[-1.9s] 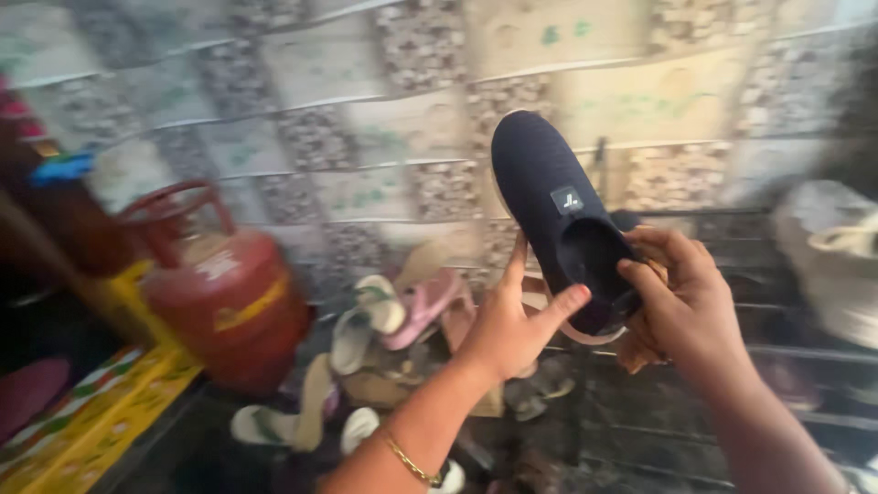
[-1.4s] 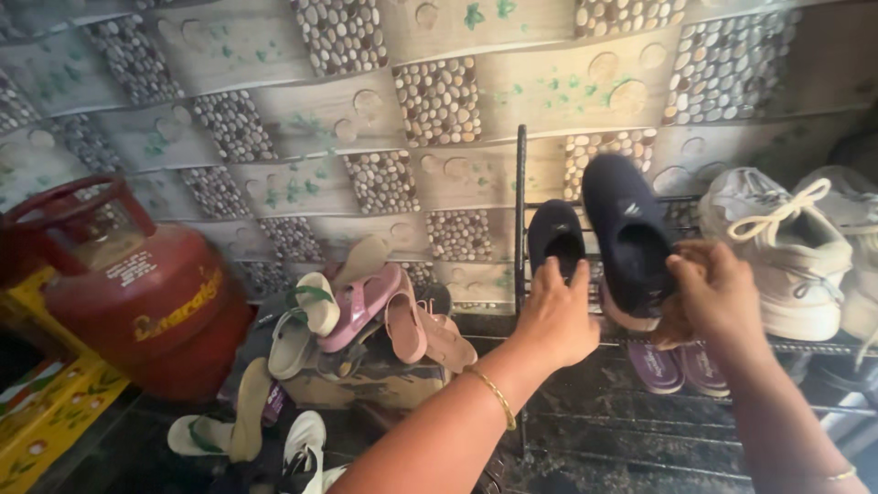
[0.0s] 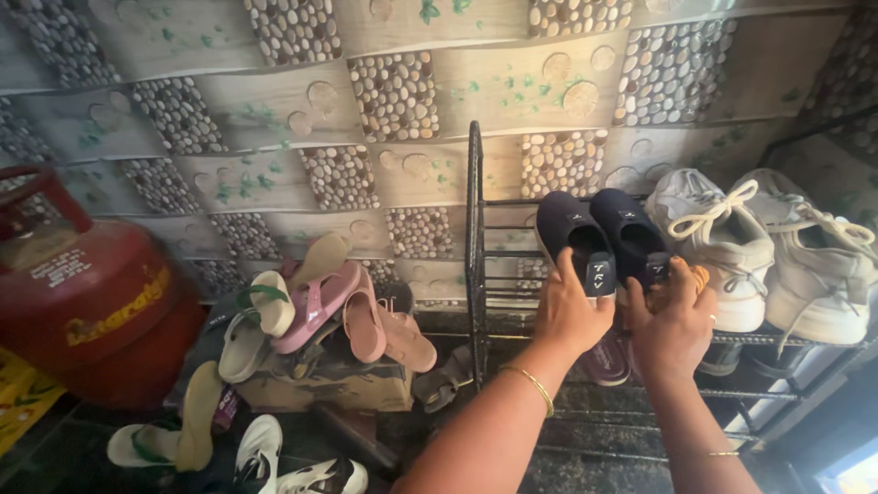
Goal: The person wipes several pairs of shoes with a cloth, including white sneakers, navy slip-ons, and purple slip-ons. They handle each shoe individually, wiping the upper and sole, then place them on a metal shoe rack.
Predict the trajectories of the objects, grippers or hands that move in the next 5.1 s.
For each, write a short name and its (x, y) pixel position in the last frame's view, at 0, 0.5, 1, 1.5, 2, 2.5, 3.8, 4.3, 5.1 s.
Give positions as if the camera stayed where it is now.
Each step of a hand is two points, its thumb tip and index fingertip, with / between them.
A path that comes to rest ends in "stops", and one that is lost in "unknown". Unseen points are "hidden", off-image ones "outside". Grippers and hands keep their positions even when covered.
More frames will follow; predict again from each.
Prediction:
orange patterned cloth: (690, 280) (693, 282) (593, 312) (286, 331) (169, 369) (222, 454) outside outside outside
tan-soled flip-flop: (199, 414) (199, 414) (199, 414) (199, 414) (199, 414) (181, 395) hidden hidden hidden
left hand: (603, 295)/(565, 250) (594, 310)/(578, 247) (497, 383)/(487, 308) (217, 392)/(176, 322) (92, 403)/(54, 363) (164, 422)/(151, 393) outside/(19, 419) outside outside
right hand: (630, 284)/(677, 260) (639, 285)/(677, 273) (589, 308)/(628, 301) (276, 333)/(295, 290) (174, 362)/(170, 327) (205, 479)/(210, 449) outside outside outside

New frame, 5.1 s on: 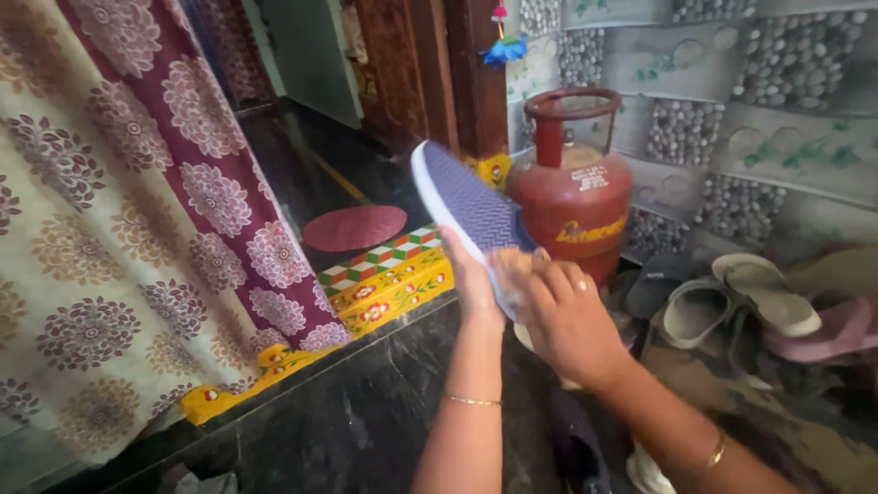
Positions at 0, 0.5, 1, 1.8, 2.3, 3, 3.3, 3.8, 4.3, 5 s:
orange patterned cloth: (510, 274) (566, 249) (590, 245) (590, 272) (693, 215) (667, 235) (582, 256) (615, 239) (638, 218) (573, 251)
purple knit slip-on shoe: (471, 220) (557, 201) (496, 253) (539, 241) (625, 265) (642, 306) (615, 251) (596, 271) (565, 261) (524, 262)
left hand: (440, 231)/(491, 226) (554, 249)/(556, 231) (454, 252)/(488, 237) (531, 246)/(537, 242) (591, 282)/(591, 267) (614, 310)/(601, 270) (583, 286)/(568, 262) (573, 266)/(580, 270) (518, 244)/(549, 232) (508, 258)/(514, 259)
right hand: (527, 314)/(515, 273) (560, 263)/(560, 226) (585, 266)/(588, 244) (590, 277)/(600, 252) (683, 217)/(703, 199) (657, 236)/(661, 226) (589, 264)/(582, 236) (616, 246)/(621, 218) (633, 221)/(636, 208) (567, 255)/(582, 240)

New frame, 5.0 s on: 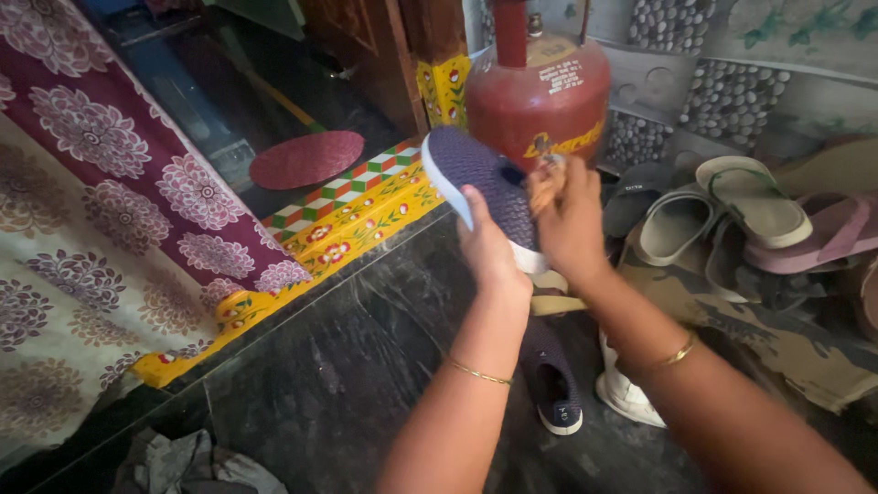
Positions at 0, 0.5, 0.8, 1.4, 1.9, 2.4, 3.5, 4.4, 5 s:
orange patterned cloth: (545, 178) (487, 220) (546, 161) (603, 154) (608, 151) (513, 218) (493, 209) (807, 141) hidden
purple knit slip-on shoe: (483, 196) (433, 207) (484, 203) (563, 262) (549, 241) (481, 199) (465, 209) (677, 151) hidden
left hand: (466, 192)/(477, 192) (418, 205)/(431, 202) (457, 202)/(471, 194) (542, 243)/(544, 227) (547, 257)/(534, 212) (449, 208)/(470, 191) (445, 195)/(475, 188) (673, 176)/(621, 157) unknown
right hand: (538, 184)/(556, 164) (501, 229)/(503, 192) (546, 172)/(569, 148) (595, 166)/(606, 126) (607, 162)/(619, 123) (522, 244)/(501, 215) (534, 230)/(510, 208) (710, 190)/(801, 118) unknown

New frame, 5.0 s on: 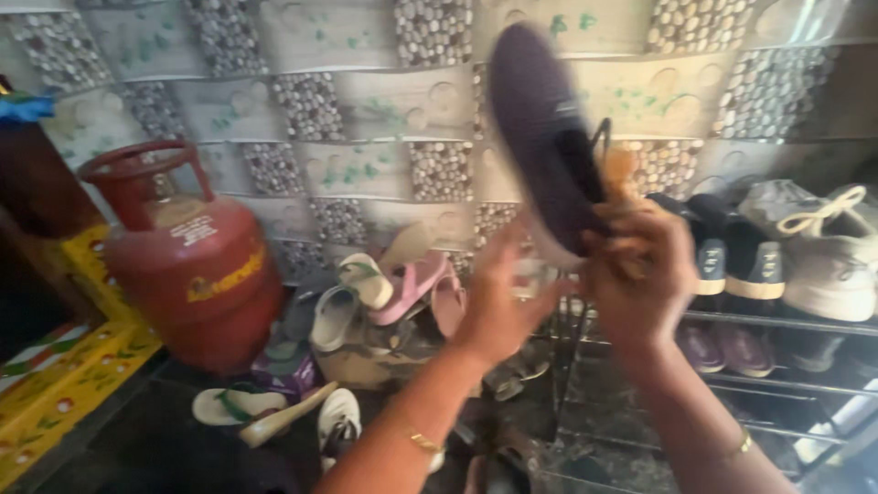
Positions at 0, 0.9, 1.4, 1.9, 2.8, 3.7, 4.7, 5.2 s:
orange patterned cloth: (621, 220) (715, 254) (676, 294) (676, 304) (676, 321) stops
purple knit slip-on shoe: (546, 144) (631, 247) (621, 248) stops
white lace-up sneaker: (816, 250) (816, 250) (816, 250) (816, 250) (821, 245) (837, 238) outside outside
left hand: (570, 287)/(533, 215) (632, 318)/(630, 274) (670, 340)/(669, 310) (691, 340)/(691, 311) outside/(859, 250) (874, 305)/(866, 252) outside outside
right hand: (597, 239)/(622, 226) (678, 265)/(717, 239) (660, 309)/(671, 289) (676, 328)/(681, 296) outside outside outside outside

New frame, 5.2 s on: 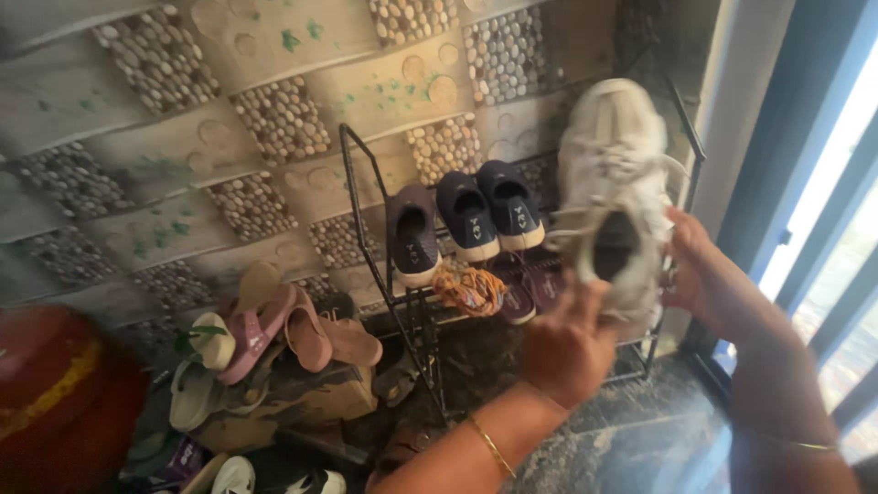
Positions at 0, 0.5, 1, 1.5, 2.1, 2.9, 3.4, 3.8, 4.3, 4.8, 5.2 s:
orange patterned cloth: (468, 288) (468, 288) (468, 288) (462, 292) (532, 302) (556, 386) stops
white lace-up sneaker: (613, 206) (634, 390) (448, 372) (423, 337) (422, 322) (439, 321) (439, 321) (439, 321) (439, 321) (439, 321) (432, 317)
white lace-up sneaker: (631, 168) (607, 192) (607, 192) (607, 192) (607, 192) (607, 192) (622, 173) (670, 255) (738, 352) (615, 378) (584, 363)
purple sandal: (513, 295) (513, 295) (513, 295) (513, 295) (513, 295) (513, 295) (513, 295) (513, 295) (513, 295) (499, 301) (479, 278)
left hand: (612, 319)/(602, 283) (638, 387)/(592, 352) (468, 408)/(452, 390) (431, 348)/(423, 327) (443, 346)/(431, 312) (518, 341)/(524, 308) (619, 268)/(608, 203) (659, 333)/(656, 228) (700, 403)/(664, 305) (507, 324)/(485, 301) (459, 320)/(437, 298)
right hand: (690, 234)/(658, 215) (633, 325)/(630, 345) (471, 347)/(457, 365) (467, 314)/(502, 298) (582, 266)/(574, 262) (597, 277)/(610, 278) (608, 203)/(652, 175) (676, 281)/(732, 257) (662, 341)/(695, 299) (613, 367)/(651, 328) (586, 373)/(623, 332)

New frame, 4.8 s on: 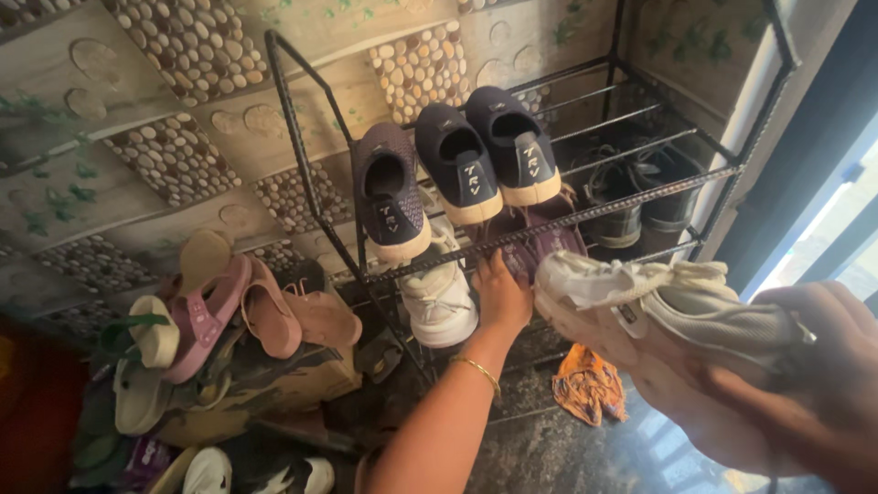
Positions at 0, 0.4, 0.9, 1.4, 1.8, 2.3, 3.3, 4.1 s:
white lace-up sneaker: (438, 295) (437, 283) (430, 312) (420, 295) (394, 284) (374, 264) (391, 278) (391, 278)
white lace-up sneaker: (672, 343) (630, 328) (562, 329) (504, 282) (477, 257) (473, 236) (474, 260) (478, 246)
purple sandal: (513, 250) (501, 228) (501, 228) hidden hidden hidden hidden (538, 231)
purple sandal: (556, 233) (556, 233) (556, 233) (556, 233) (556, 233) (556, 233) (544, 219) (563, 209)
left hand: (523, 276)/(495, 250) (474, 285)/(443, 259) (433, 311)/(405, 305) (438, 310)/(428, 280) (440, 305)/(416, 269) (450, 298)/(417, 260) (477, 295)/(420, 264) (510, 289)/(486, 239)
right hand: (703, 349)/(761, 293) (669, 361)/(719, 300) (589, 356)/(645, 306) (506, 309)/(544, 278) (463, 275)/(489, 253) (454, 269)/(450, 253) (517, 261)/(520, 230) (544, 224)/(544, 206)

